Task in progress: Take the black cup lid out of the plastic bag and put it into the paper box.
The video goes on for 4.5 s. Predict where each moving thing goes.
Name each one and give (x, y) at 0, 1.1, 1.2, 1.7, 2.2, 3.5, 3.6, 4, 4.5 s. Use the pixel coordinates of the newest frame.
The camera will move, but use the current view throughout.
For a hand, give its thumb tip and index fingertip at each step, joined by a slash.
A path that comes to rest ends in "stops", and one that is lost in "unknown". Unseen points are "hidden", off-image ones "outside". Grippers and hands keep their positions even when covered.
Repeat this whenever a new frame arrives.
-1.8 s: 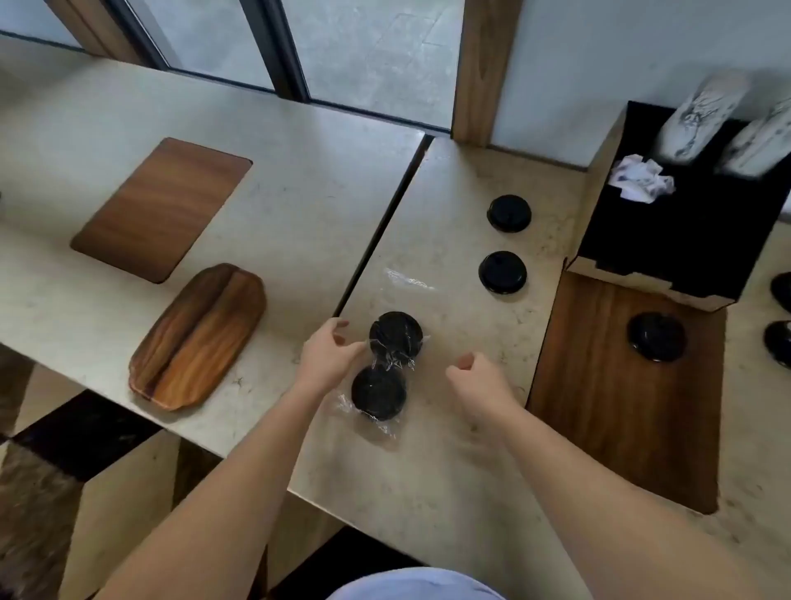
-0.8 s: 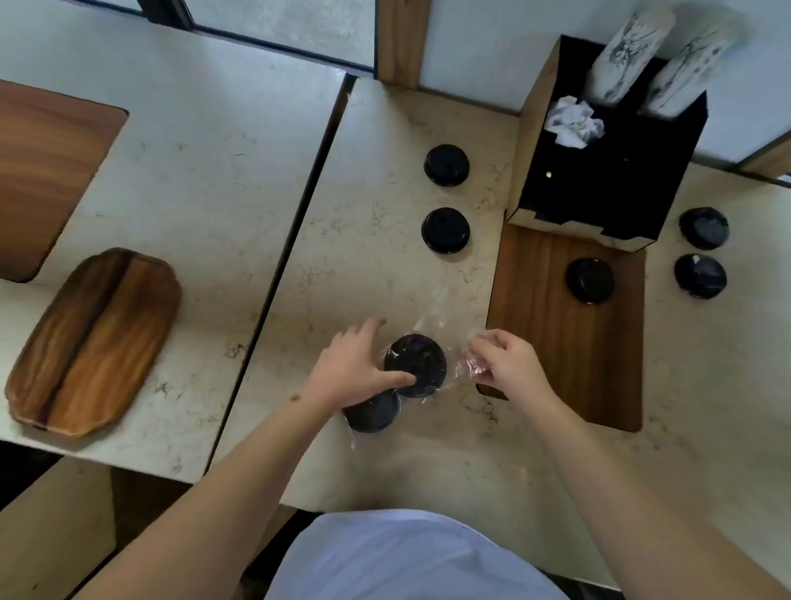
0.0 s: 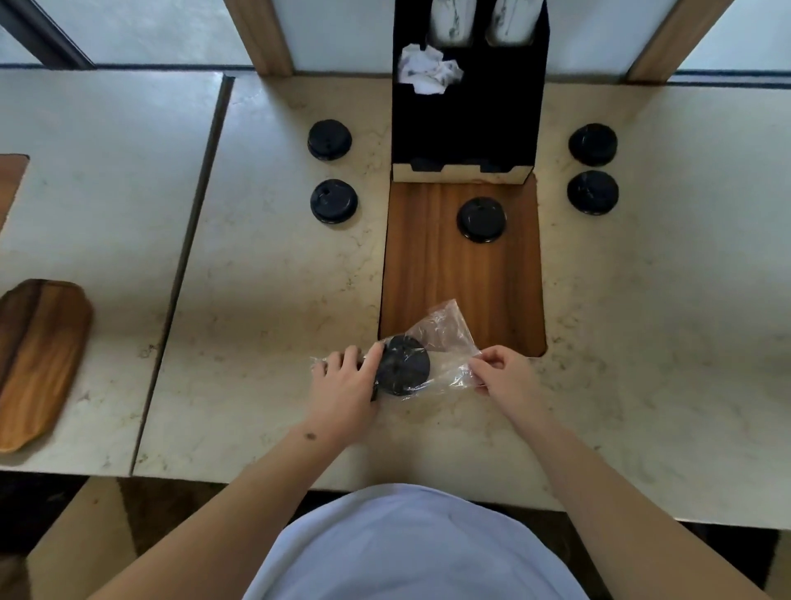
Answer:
clear plastic bag: (418, 354) (425, 340) (424, 339) (432, 335) (422, 346) (429, 349) (427, 346) (413, 338) (410, 326)
black cup lid: (402, 365) (418, 360) (417, 360) (411, 354) (402, 357) (429, 349) (432, 345) (456, 332) (474, 286)
black cup lid: hidden (344, 391) (344, 391) (340, 382) hidden (384, 364) (384, 369) (366, 357) (358, 358)
left hand: (376, 391)/(376, 339) (437, 376)/(413, 337) (436, 377)/(413, 337) (427, 375)/(412, 329) (404, 400)/(371, 334) (412, 373)/(395, 334) (404, 381)/(387, 338) (383, 371)/(366, 336) (381, 367)/(355, 339)
right hand: (470, 360)/(470, 363) (448, 339)/(459, 339) (452, 339)/(459, 343) (503, 317)/(504, 320) (477, 332)/(480, 310) (444, 346)/(445, 341) (448, 344)/(447, 341) (471, 329)/(479, 324) (479, 284)/(483, 277)

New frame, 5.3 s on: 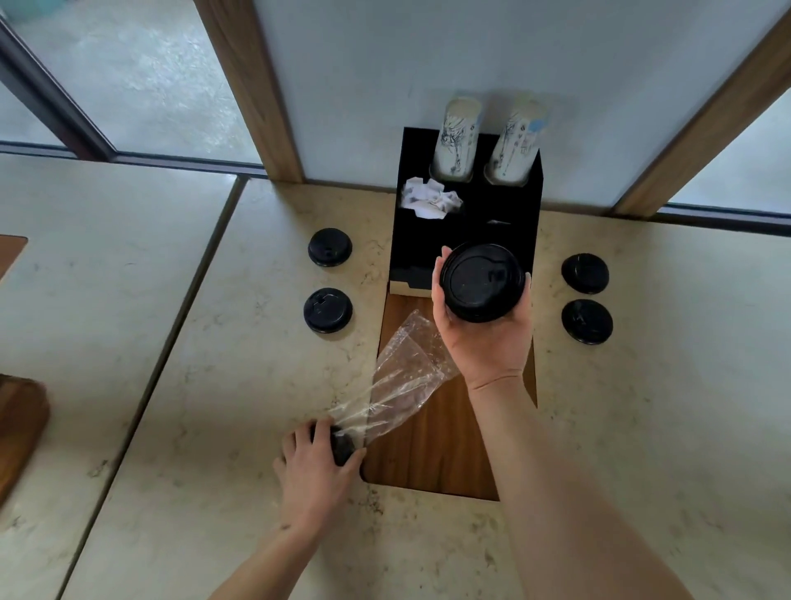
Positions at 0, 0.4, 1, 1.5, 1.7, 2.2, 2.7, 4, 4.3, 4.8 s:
clear plastic bag: (393, 386) (393, 390) (390, 361) (395, 372) (395, 373) (392, 373) (406, 447) (427, 455) (435, 447) (425, 439)
black cup lid: (481, 282) (465, 277) (430, 245) (416, 267) (417, 267) (424, 259) stops
black cup lid: (336, 443) (337, 444) (333, 416) (334, 421) (336, 422) (330, 425) (341, 451) (386, 466) (399, 451) (409, 435)
left hand: (362, 446)/(331, 419) (361, 445)/(331, 417) (355, 412)/(330, 392) (355, 424)/(333, 401) (357, 427)/(333, 402) (358, 426)/(308, 399) (346, 488)/(310, 423) (374, 469)/(378, 449) (381, 438)/(396, 429) (358, 413)/(378, 417)
right hand: (502, 271)/(449, 262) (486, 260)/(422, 253) (405, 244)/(430, 232) (435, 284)/(400, 250) (440, 284)/(398, 253) (439, 283)/(436, 266) (466, 432)/(467, 445) (446, 457)/(435, 444) (423, 436)/(429, 430) (426, 436)/(427, 410)

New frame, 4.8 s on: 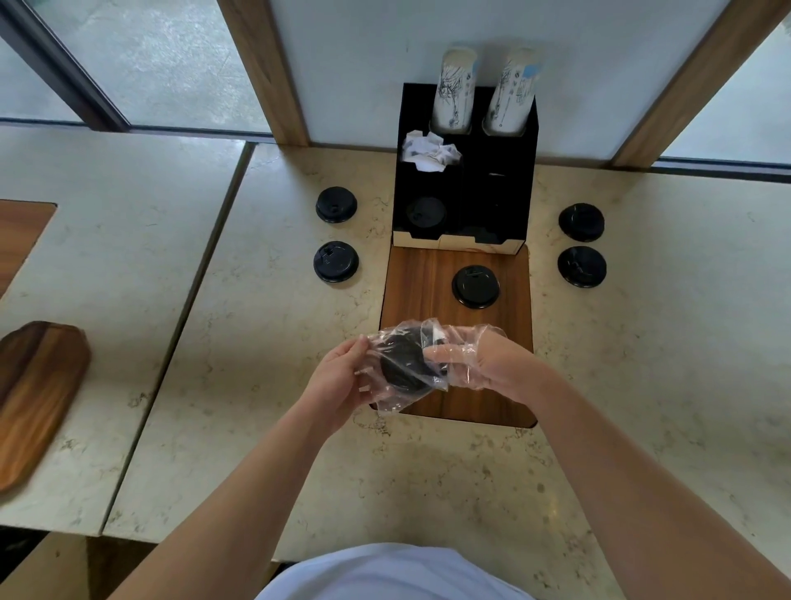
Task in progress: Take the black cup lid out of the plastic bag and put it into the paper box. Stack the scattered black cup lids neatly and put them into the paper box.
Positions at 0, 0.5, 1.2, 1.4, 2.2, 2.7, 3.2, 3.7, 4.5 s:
clear plastic bag: (426, 362) (383, 376) (383, 365) (389, 347) (391, 324) (391, 322) (381, 340) (325, 374) (303, 370)
black cup lid: (412, 359) (463, 357) (488, 261) (493, 231) (489, 219) (482, 207) (481, 218) stops
left hand: (366, 342)/(384, 347) (303, 369)/(317, 375) (398, 390)/(392, 365) (403, 360)/(391, 339) (403, 332)/(391, 313) (401, 335)/(391, 315) (337, 381)/(302, 378) (290, 404)/(297, 404) (245, 412)/(250, 412)
right hand: (426, 355)/(428, 338) (462, 349)/(471, 350) (494, 258)/(491, 264) (487, 232)/(487, 240) (476, 214)/(478, 222) (473, 210)/(480, 194) (415, 288)/(439, 272) (363, 333)/(374, 326) (354, 314)/(385, 277)

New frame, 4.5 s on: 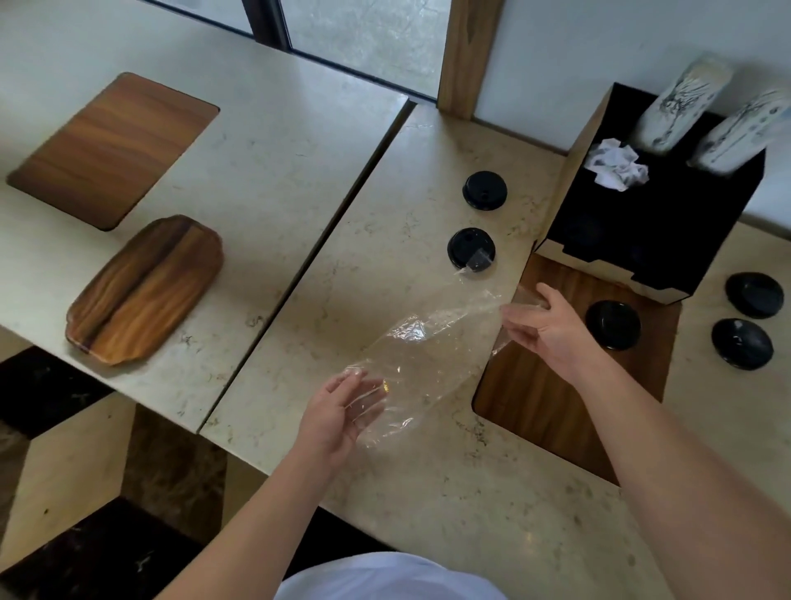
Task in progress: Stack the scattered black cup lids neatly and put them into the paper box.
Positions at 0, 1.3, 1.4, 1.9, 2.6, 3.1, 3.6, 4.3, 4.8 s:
clear plastic bag: (426, 353) (341, 318) (343, 319) (350, 325) (337, 311) stops
black cup lid: (471, 249) (471, 249) (471, 249) (471, 249) (471, 249) (473, 251) (505, 297) (525, 323) (541, 326)
black cup lid: (613, 325) (613, 325) (613, 325) (613, 325) (613, 325) (613, 325) (613, 325) (612, 325) (602, 312)
left hand: (364, 374)/(367, 374) (338, 364)/(319, 329) (345, 368)/(327, 334) (345, 376)/(332, 341) (452, 255)/(437, 243) (460, 252)/(456, 248) (492, 258)/(506, 290) (519, 289)/(552, 307) (555, 286)/(565, 315)
right hand: (499, 316)/(530, 285) (333, 319)/(317, 295) (330, 322)/(320, 299) (354, 280)/(350, 254) (508, 276)/(505, 274) (494, 256)/(497, 246) (512, 279)/(507, 261) (596, 344)/(638, 318) (581, 322)/(628, 290)

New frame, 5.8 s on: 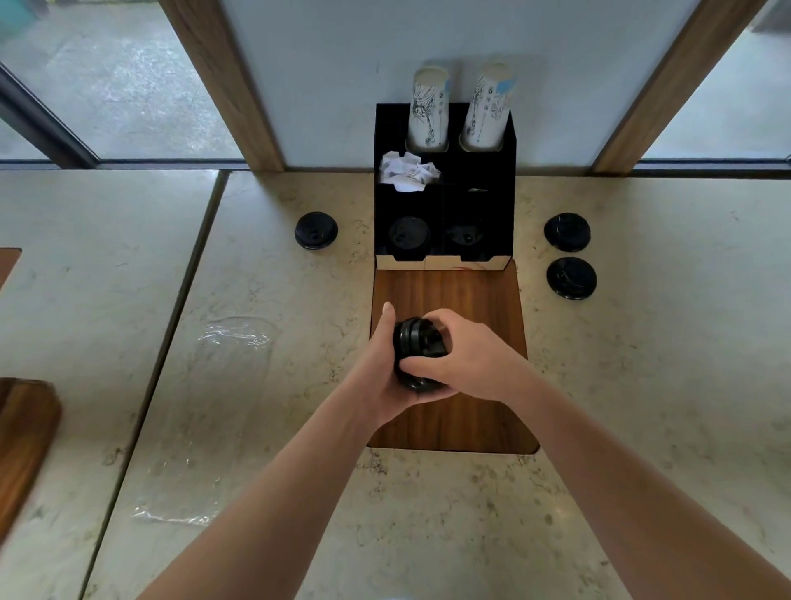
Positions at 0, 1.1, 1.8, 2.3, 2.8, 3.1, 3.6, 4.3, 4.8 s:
black cup lid: (405, 355) (412, 379) (496, 320) (513, 304) (499, 312) (499, 325) (514, 304) (491, 279) (489, 284)
black cup lid: (423, 353) (422, 368) (504, 309) (520, 293) (502, 304) (504, 320) (519, 299) (495, 273) (495, 275)
black cup lid: (571, 277) (571, 277) (571, 277) (566, 274) (538, 287) (519, 308) (528, 290) (503, 264) (503, 263)
black cup lid: (567, 231) (567, 231) (567, 231) (567, 231) (567, 231) (567, 231) (567, 231) (560, 232) (520, 247)
left hand: (393, 306)/(429, 330) (403, 311)/(461, 356) (506, 277)/(528, 297) (516, 271)/(541, 286) (502, 267)/(532, 291) (495, 272)/(524, 301) (528, 268)/(542, 283) (495, 240)/(522, 255) (497, 242)/(537, 257)
right hand: (401, 362)/(415, 322) (446, 407)/(390, 328) (556, 292)/(575, 263) (546, 286)/(586, 271) (530, 320)/(540, 254) (518, 334)/(515, 278) (530, 300)/(514, 272) (546, 238)/(583, 228) (528, 264)/(499, 226)

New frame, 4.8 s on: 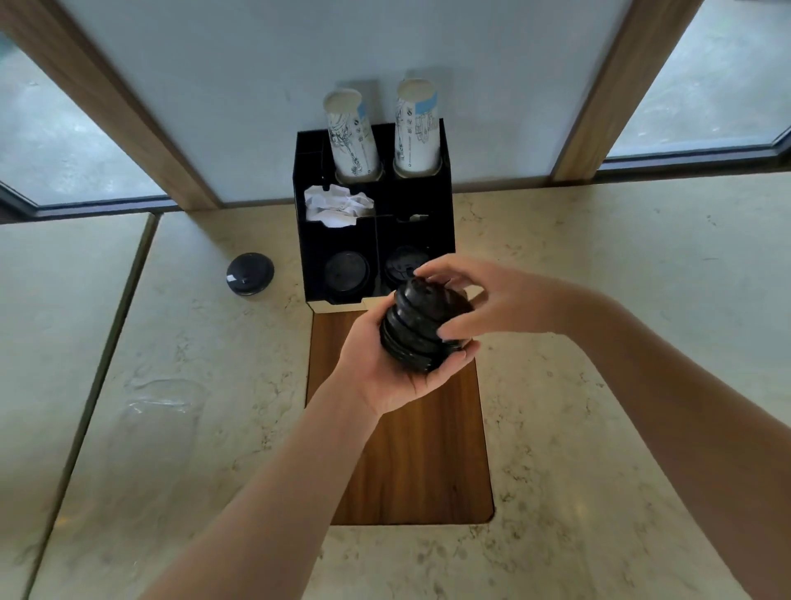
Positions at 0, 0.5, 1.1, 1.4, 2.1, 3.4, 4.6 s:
black cup lid: (408, 345) (365, 410) (295, 508) (291, 505) (282, 497) (178, 340) (145, 376)
black cup lid: (414, 334) (371, 398) (306, 493) (299, 490) (286, 483) (184, 335) (149, 369)
black cup lid: (420, 322) (377, 382) (321, 468) (313, 466) (296, 461) (196, 333) (159, 363)
black cup lid: (433, 306) (376, 379) (333, 462) (299, 507) (279, 472) (188, 328) (155, 357)
black cup lid: (250, 273) (250, 273) (250, 273) (250, 273) (250, 273) (250, 273) (158, 336)
left hand: (413, 295)/(461, 310) (354, 322)/(430, 348) (298, 415)/(396, 443) unknown
right hand: (438, 329)/(412, 279) (346, 431)/(355, 347) (366, 550)/(286, 391) (354, 581)/(220, 438) (242, 580)/(226, 434) (134, 370)/(185, 319) (115, 354)/(152, 316)

